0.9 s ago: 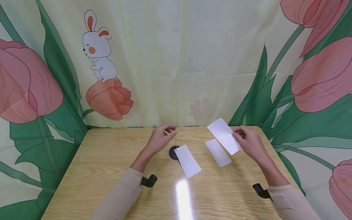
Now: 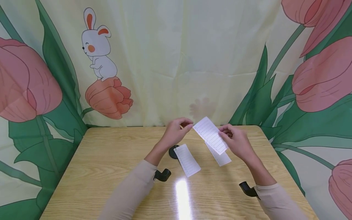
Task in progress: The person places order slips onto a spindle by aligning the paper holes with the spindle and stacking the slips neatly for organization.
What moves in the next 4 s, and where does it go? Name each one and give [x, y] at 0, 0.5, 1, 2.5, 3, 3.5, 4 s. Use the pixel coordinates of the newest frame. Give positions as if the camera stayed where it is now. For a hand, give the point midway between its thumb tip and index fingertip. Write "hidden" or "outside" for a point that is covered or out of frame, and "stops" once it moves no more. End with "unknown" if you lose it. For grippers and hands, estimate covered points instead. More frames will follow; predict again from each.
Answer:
white printed order slip: [210, 136] [206, 137] [201, 139] [189, 144] stops
left hand: [195, 125] [194, 126] [190, 128] [178, 134] stops
right hand: [222, 133] [216, 134] [210, 137] [197, 143] stops

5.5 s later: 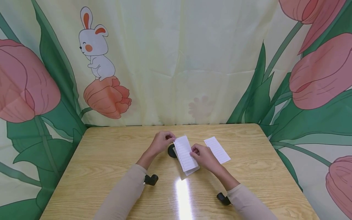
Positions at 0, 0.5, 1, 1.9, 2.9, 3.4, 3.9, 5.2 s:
left hand: [177, 140] [176, 144] [176, 147] [176, 147] [177, 150] stops
right hand: [192, 154] [193, 155] [193, 156] [196, 157] [221, 152] [227, 153] [227, 153] [230, 149]

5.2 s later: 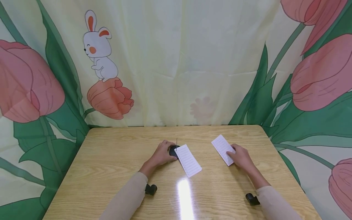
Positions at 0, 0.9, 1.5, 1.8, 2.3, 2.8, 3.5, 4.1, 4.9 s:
white printed order slip: [224, 150] [225, 138] [218, 132] [215, 131] [208, 131] [204, 132] [197, 137] [193, 143] [192, 145]
left hand: [178, 152] [174, 142] [176, 131] [180, 128] [189, 123] [191, 124] [185, 127] [182, 133] [180, 135]
right hand: [232, 151] [233, 140] [227, 133] [224, 132] [217, 132] [212, 133] [205, 138] [200, 144] [198, 146]

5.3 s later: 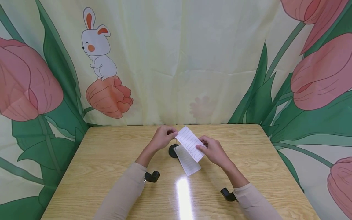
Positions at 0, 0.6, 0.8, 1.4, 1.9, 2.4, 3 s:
white printed order slip: [191, 144] [190, 145] [190, 146] [188, 152] [188, 156] [187, 158] [187, 159]
left hand: [179, 135] [179, 137] [179, 137] [179, 140] [179, 144] [177, 147] [178, 147]
right hand: [198, 145] [197, 146] [197, 148] [196, 155] [194, 156] stops

